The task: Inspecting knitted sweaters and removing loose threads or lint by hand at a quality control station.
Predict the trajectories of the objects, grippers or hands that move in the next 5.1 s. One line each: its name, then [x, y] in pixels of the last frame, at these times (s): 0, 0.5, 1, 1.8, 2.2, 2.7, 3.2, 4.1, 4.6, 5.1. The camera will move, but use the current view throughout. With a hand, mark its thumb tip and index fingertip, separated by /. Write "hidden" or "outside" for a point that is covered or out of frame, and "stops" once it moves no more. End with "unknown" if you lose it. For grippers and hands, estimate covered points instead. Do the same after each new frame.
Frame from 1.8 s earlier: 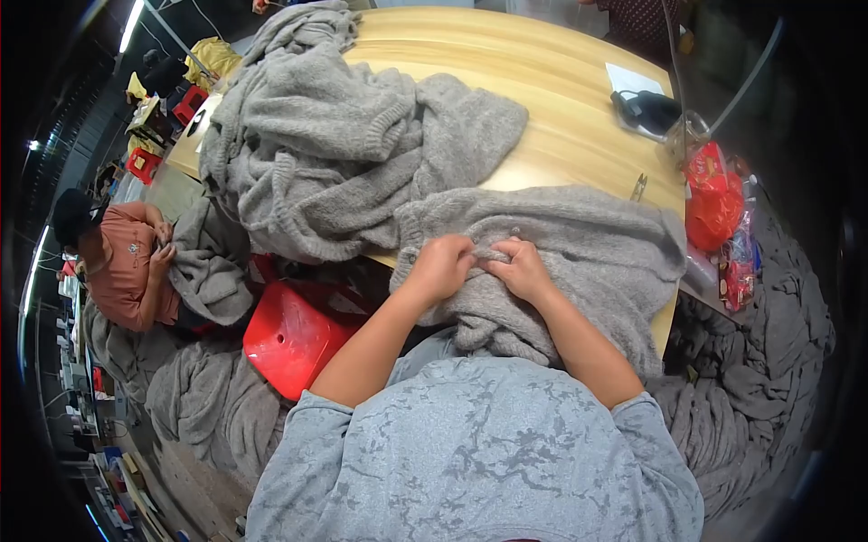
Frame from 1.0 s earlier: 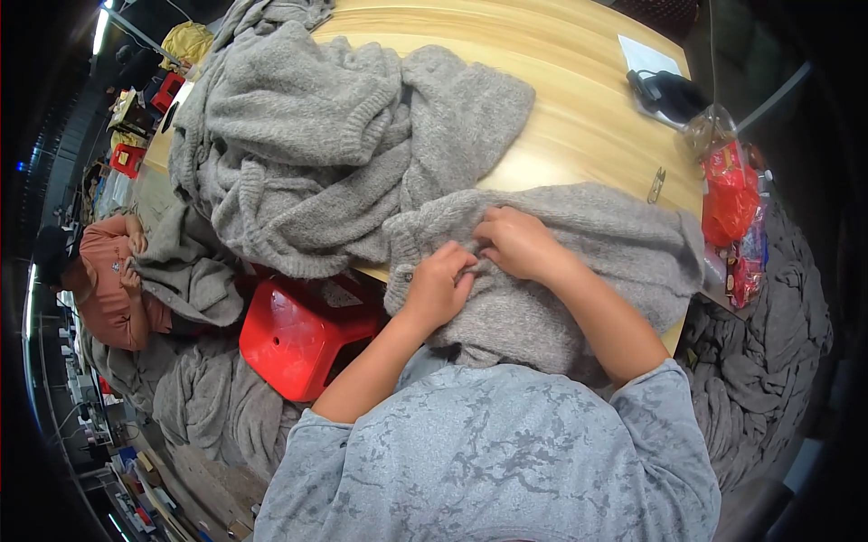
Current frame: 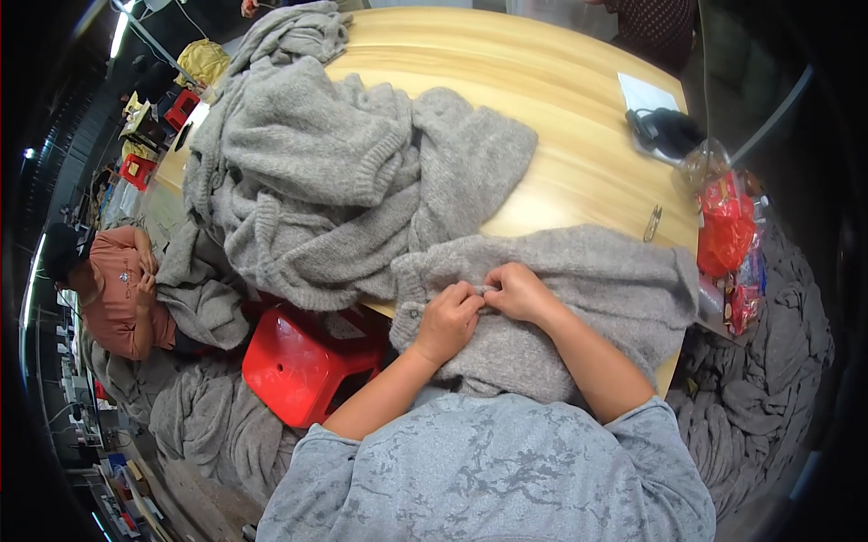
left hand: [474, 311]/[480, 303] [477, 303]/[479, 290] [475, 305]/[477, 292] [477, 293]/[475, 292] [477, 300]/[475, 299] [475, 292]/[482, 283] [477, 292]/[484, 291] [496, 277]/[498, 257] [507, 302]/[509, 293] [513, 318]/[508, 312]
right hand: [487, 295]/[489, 291] [485, 287]/[491, 292] [488, 285]/[493, 287] [489, 298]/[495, 294] [485, 303]/[491, 299] [490, 292]/[490, 286] [498, 288]/[496, 286] [542, 313]/[551, 300] [515, 313]/[522, 300] [518, 322]/[521, 319]

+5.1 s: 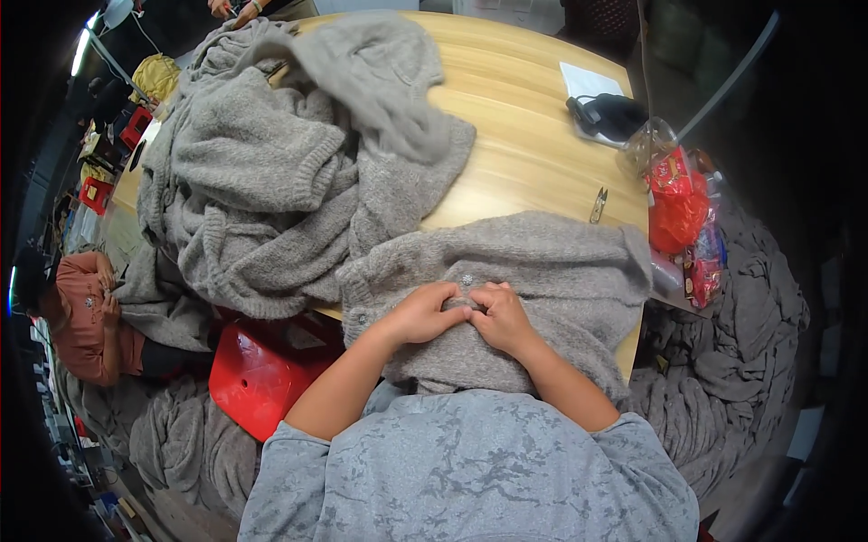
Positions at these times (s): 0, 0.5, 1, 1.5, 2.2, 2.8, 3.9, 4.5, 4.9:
left hand: [461, 311]/[455, 306] [454, 305]/[458, 296] [456, 306]/[459, 296] [455, 307]/[458, 298] [468, 299]/[474, 291] [462, 297]/[466, 287] [452, 301]/[457, 288] stops
right hand: [466, 314]/[469, 311] [478, 272]/[478, 248] [471, 279]/[476, 271] [479, 292]/[477, 283] [474, 268]/[480, 276] [470, 280]/[473, 289] [461, 279]/[470, 286] [463, 300]/[470, 290] [470, 298]/[472, 293]

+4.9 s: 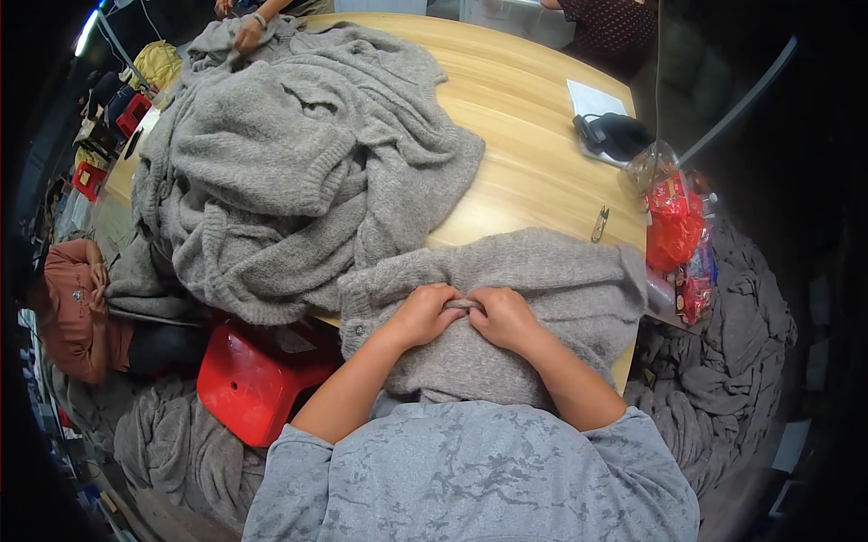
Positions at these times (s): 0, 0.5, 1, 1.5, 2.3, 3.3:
grey knitted cardigan: [499, 314] [499, 313] [499, 319] [488, 315] [490, 318] [477, 330]
left hand: [459, 312]/[460, 300] [456, 313]/[457, 311] [452, 312]/[459, 308] [455, 311]/[460, 302] [469, 295]/[468, 295] [392, 339]/[405, 316]
right hand: [474, 311]/[475, 305] [469, 313]/[473, 308] [467, 313]/[473, 310] [475, 307]/[477, 302] [474, 299]/[477, 286] [442, 391]/[437, 318]

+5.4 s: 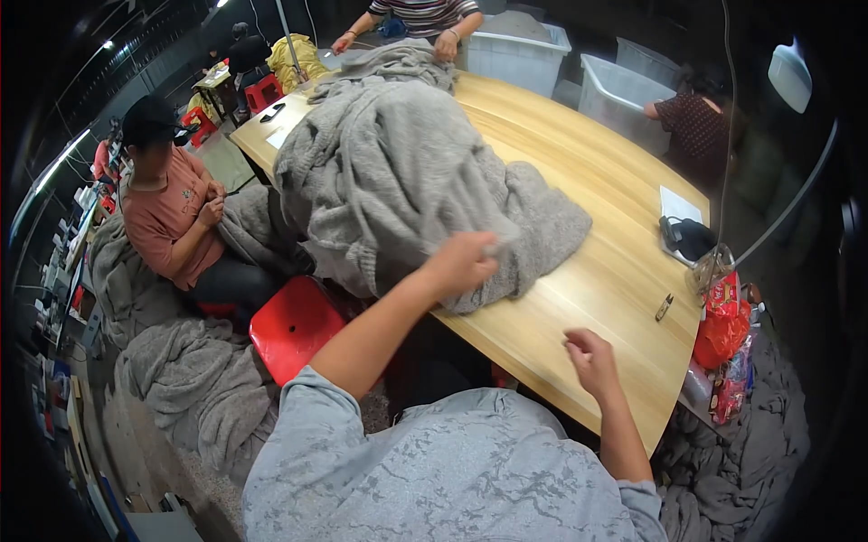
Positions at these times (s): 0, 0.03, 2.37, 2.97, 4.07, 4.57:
grey knitted cardigan: [400, 176] [414, 181] [668, 211] [547, 298] [522, 298] [559, 315]
left hand: [487, 265]/[492, 248] [506, 274]/[514, 259] unknown
right hand: [574, 346]/[574, 334] [558, 341]/[561, 322] [661, 116]/[660, 82] [529, 400]/[537, 363] [574, 280]/[575, 277] [661, 346]/[658, 333]

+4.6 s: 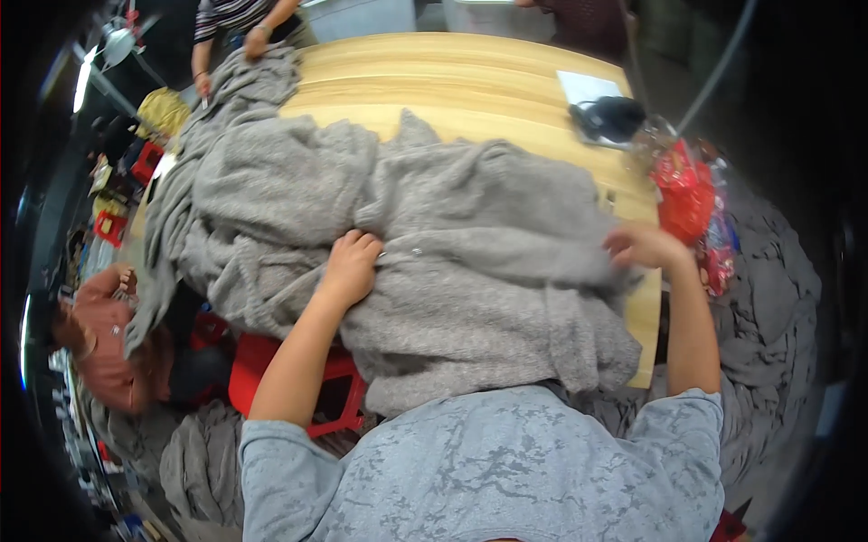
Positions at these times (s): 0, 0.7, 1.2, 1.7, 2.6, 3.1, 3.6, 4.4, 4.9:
black pouch with strap: [609, 118] [609, 118] [606, 125] [613, 129] [658, 121] [655, 125] [649, 131] [647, 119] [649, 111]
left hand: [365, 263]/[379, 249] [490, 255]/[493, 231] stops
right hand: [619, 264]/[611, 248] [643, 89]/[640, 92] [613, 120]/[613, 122] [623, 128]/[618, 118] [667, 104]/[664, 103] [661, 104]/[660, 108] [653, 110]/[642, 102] [664, 134]/[667, 125] [667, 127]/[672, 121]

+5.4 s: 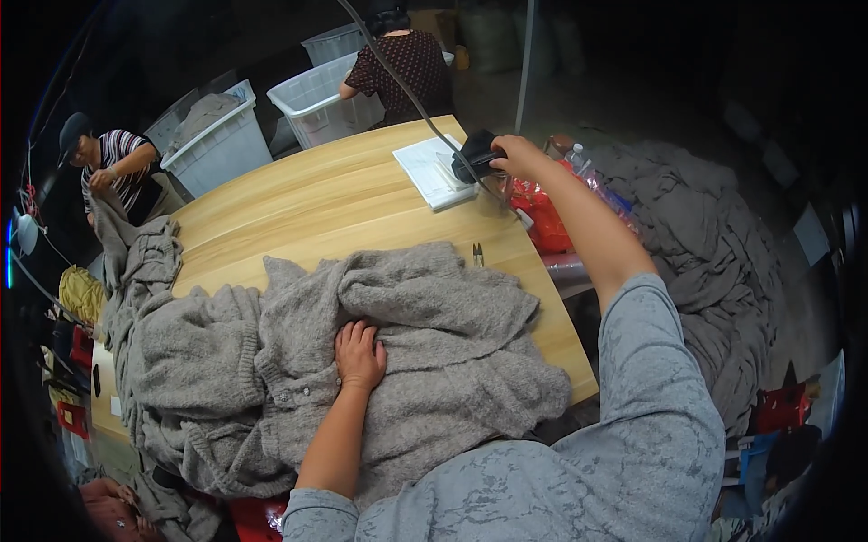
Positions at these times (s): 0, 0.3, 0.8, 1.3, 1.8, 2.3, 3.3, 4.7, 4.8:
grey knitted cardigan: [403, 355] [403, 355] [403, 355] [403, 355] [398, 354] [397, 364] [393, 366] [385, 350] [383, 350]
right hand: [494, 164]/[496, 149] [508, 187]/[509, 176] outside [374, 526]/[361, 520] [403, 435]/[392, 430] [430, 405]/[424, 402] [323, 449]/[325, 442] [309, 401]/[311, 395] [308, 400]/[311, 396]

